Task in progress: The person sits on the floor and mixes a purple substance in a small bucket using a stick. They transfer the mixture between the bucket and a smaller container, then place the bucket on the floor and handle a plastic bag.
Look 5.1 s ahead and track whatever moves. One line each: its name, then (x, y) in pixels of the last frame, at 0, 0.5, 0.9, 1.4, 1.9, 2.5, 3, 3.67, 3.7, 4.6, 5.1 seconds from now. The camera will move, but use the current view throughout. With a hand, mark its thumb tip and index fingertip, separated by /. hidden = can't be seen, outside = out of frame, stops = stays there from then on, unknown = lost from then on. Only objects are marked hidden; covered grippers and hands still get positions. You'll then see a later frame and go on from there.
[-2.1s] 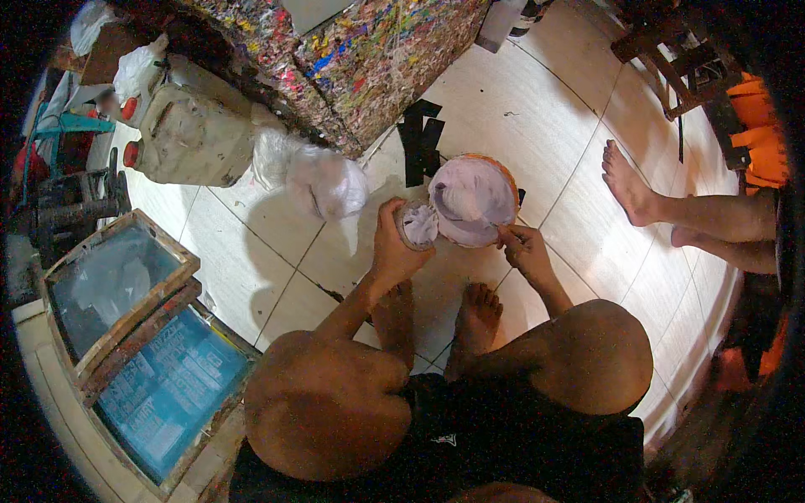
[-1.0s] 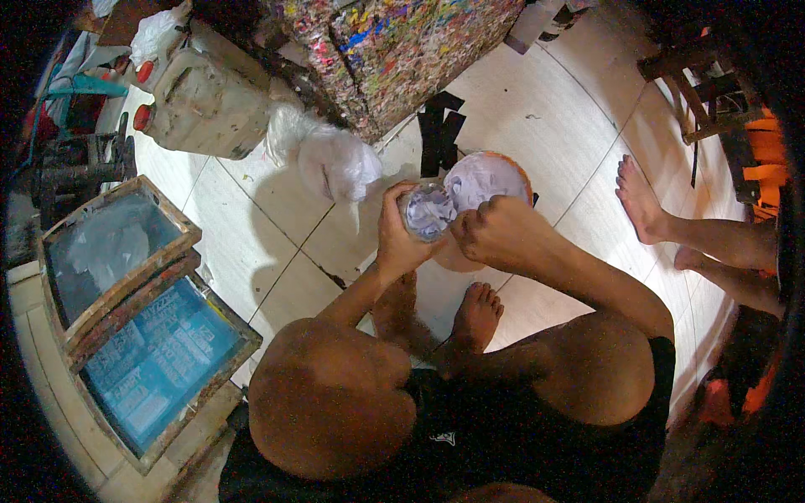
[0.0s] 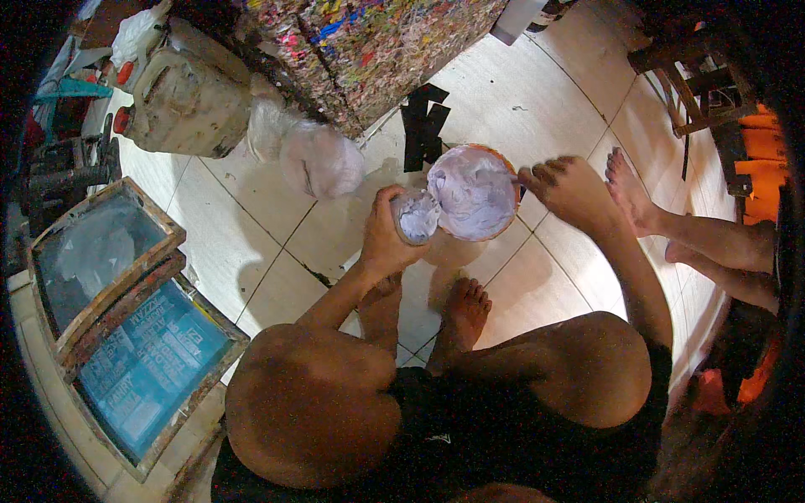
small clear plastic cup: (415, 216) (422, 235) (423, 226) (419, 238) (420, 236) (419, 235) (416, 229) (423, 221) (420, 222) (422, 229) (402, 234)
small orange bucket of purple paste: (473, 192) (473, 192) (483, 199) (476, 250) stops
paste-coated mixing stick: (511, 180) (512, 179) (514, 216) (504, 268) (502, 280) (478, 289) (494, 269) (436, 223) (433, 223) (452, 234) (517, 243)
left hand: (426, 238)/(401, 191) (430, 258)/(410, 208) (428, 251)/(418, 196) (407, 262)/(424, 212) (408, 260)/(428, 210) (407, 258)/(426, 208) (415, 258)/(419, 200) (435, 249)/(420, 191) (435, 249)/(419, 190) (439, 255)/(418, 197) (407, 264)/(402, 204)
right hand: (535, 189)/(524, 175) (529, 187)/(527, 179) (530, 228)/(525, 215) (523, 284)/(514, 268) (520, 290)/(515, 283) (484, 287)/(485, 305) (512, 279)/(511, 297) (457, 241)/(462, 237) (457, 242)/(460, 236) (492, 255)/(489, 245) (546, 259)/(536, 250)

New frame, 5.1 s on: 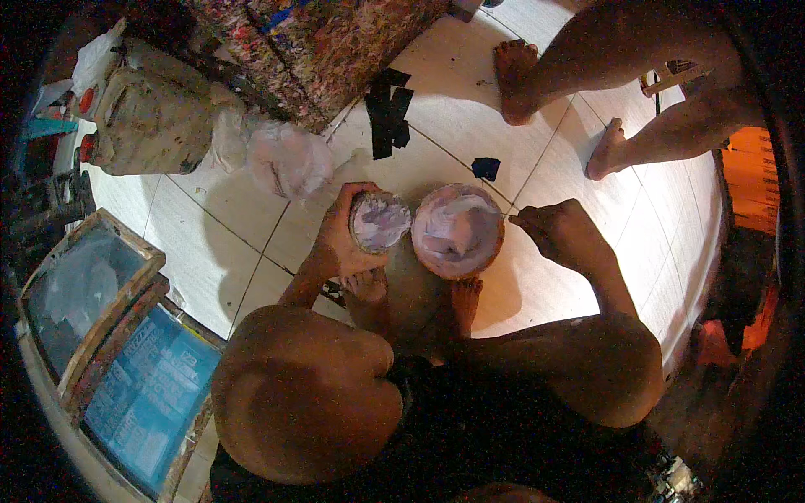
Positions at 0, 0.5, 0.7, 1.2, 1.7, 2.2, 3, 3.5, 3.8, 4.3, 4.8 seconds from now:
small clear plastic cup: (379, 221) (393, 237) (393, 243) (397, 245) (391, 239) (400, 220) (401, 204) (397, 210) (396, 211) (405, 220) (406, 230)
paste-coated mixing stick: (498, 215) (478, 261) (491, 251) (469, 267) (464, 256) (495, 230) (417, 210) (433, 213) (437, 217) (444, 221) (476, 212)
left hand: (388, 251)/(375, 191) (396, 268)/(393, 210) (395, 270)/(396, 215) (399, 272)/(400, 217) (396, 266)/(392, 212) (405, 245)/(395, 188) (420, 229)/(392, 173) (419, 235)/(388, 179) (415, 239)/(388, 184) (420, 241)/(397, 186) (409, 256)/(406, 201)
right hand: (531, 228)/(518, 220) (495, 271)/(487, 263) (509, 261)/(498, 247) (471, 271)/(473, 279) (473, 259)/(465, 276) (523, 239)/(531, 261) (447, 231)/(449, 227) (473, 232)/(471, 222) (481, 233)/(476, 222) (482, 232)/(471, 224) (500, 215)/(491, 206)

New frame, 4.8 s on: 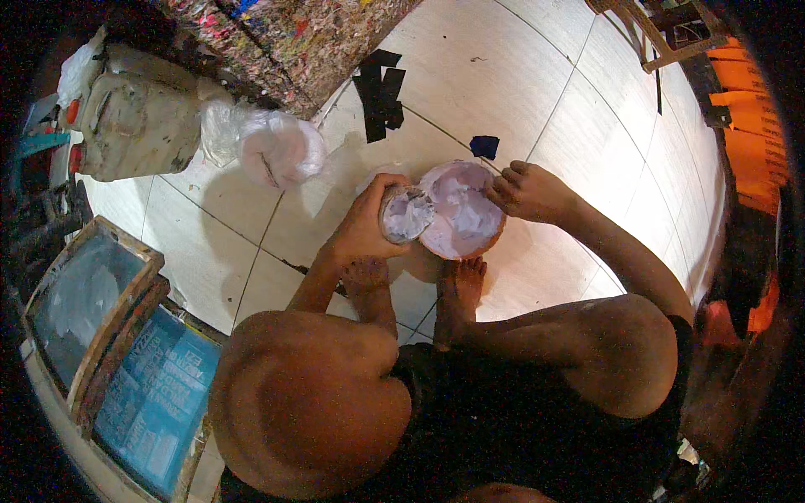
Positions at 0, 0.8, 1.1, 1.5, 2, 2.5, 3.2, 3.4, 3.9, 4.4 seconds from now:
small clear plastic cup: (406, 213) (413, 217) (411, 218) (405, 217) (402, 210) (411, 197) (400, 193) (398, 192) (408, 199) (405, 202)
paste-coated mixing stick: (479, 192) (504, 205) (493, 242) (462, 245) (470, 242) (500, 210) (417, 196) (425, 204) (442, 210) (500, 200)
left hand: (410, 240)/(405, 183) (406, 246)/(414, 184) (403, 245)/(414, 185) (399, 243)/(407, 185) (403, 237)/(404, 179) (418, 225)/(410, 165) (422, 222)/(394, 159) (421, 221)/(393, 162) (425, 226)/(403, 164) (410, 233)/(409, 175)
right hand: (504, 195)/(494, 186) (524, 217)/(525, 215) (508, 253)/(508, 258) (472, 245)/(472, 264) (482, 244)/(475, 262) (531, 218)/(540, 241) (458, 220)/(457, 210) (468, 223)/(465, 211) (480, 224)/(468, 216) (516, 210)/(513, 202)

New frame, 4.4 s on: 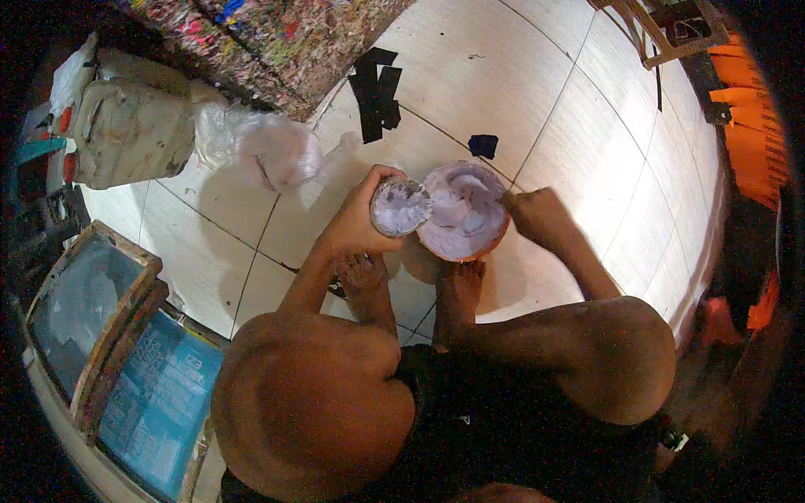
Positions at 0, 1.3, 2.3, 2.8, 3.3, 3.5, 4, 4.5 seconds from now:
small clear plastic cup: (399, 206) (388, 226) (400, 195) (399, 191) (396, 186) (397, 193) (397, 193) (384, 207)
paste-coated mixing stick: (496, 200) (455, 241) (496, 210) (407, 193) (422, 193) (413, 192) (417, 206) (501, 196)
left hand: (404, 238)/(402, 179) (386, 257)/(394, 200) (411, 223)/(395, 164) (418, 215)/(390, 159) (415, 216)/(386, 158) (410, 215)/(384, 160) (419, 217)/(387, 162) (393, 239)/(384, 176)
right hand: (512, 210)/(509, 202) (464, 244)/(460, 262) (529, 222)/(535, 239) (428, 212)/(434, 206) (458, 220)/(462, 214) (448, 212)/(452, 203) (455, 223)/(458, 219) (532, 206)/(526, 203)

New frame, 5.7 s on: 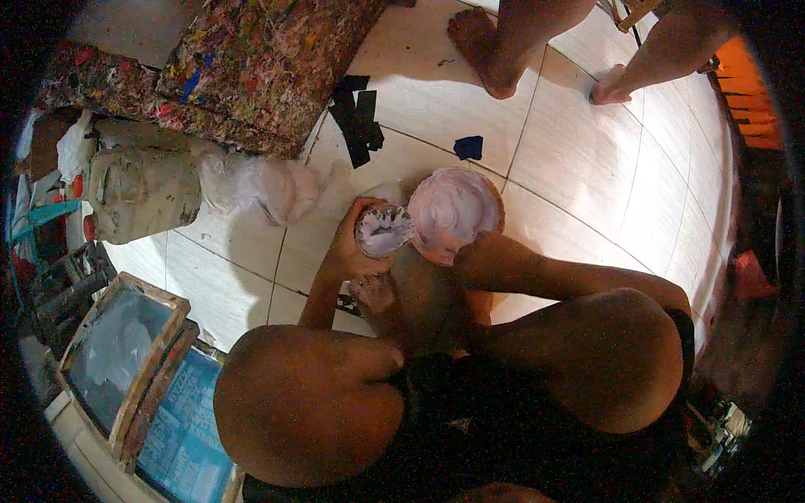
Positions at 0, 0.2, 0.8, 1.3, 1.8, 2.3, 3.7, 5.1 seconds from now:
small clear plastic cup: (384, 231) (381, 232) (387, 236) (393, 243) (395, 242) (395, 242) (400, 202) (384, 221)
paste-coated mixing stick: hidden hidden (479, 234) (497, 243) (470, 255) (465, 252) (407, 205) (481, 196)
left hand: (392, 257)/(383, 206) (391, 258)/(383, 208) (393, 265)/(386, 211) (398, 271)/(395, 215) (397, 273)/(395, 214) (398, 268)/(393, 213) (420, 227)/(386, 175) (394, 253)/(384, 193)
right hand: (477, 270)/(477, 265) (474, 224)/(469, 215) (495, 238)/(488, 236) (512, 254)/(511, 246) (475, 256)/(478, 273) (472, 254)/(464, 272) (440, 219)/(442, 212) (499, 203)/(500, 199)

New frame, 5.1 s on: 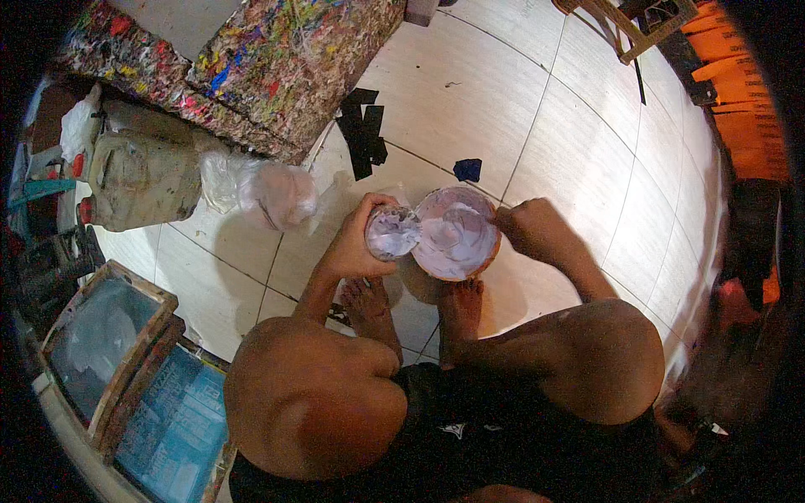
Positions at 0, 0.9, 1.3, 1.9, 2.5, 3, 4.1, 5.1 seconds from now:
small clear plastic cup: (391, 231) (407, 225) (411, 215) (410, 224) (396, 237) (405, 236) (408, 215) (402, 218)
paste-coated mixing stick: (485, 216) (439, 261) (454, 228) (483, 248) (469, 272) (453, 272) (458, 209) (414, 218)
left hand: (398, 263)/(394, 205) (408, 256)/(411, 202) (407, 244)/(416, 192) (407, 256)/(415, 200) (393, 263)/(402, 208) (401, 263)/(412, 209) (421, 241)/(403, 184) (420, 237)/(394, 183)
right hand: (502, 225)/(503, 222) (460, 281)/(459, 270) (474, 235)/(473, 229) (497, 259)/(496, 253) (476, 283)/(479, 286) (456, 273)/(454, 291) (487, 211)/(504, 229) (438, 234)/(441, 228)

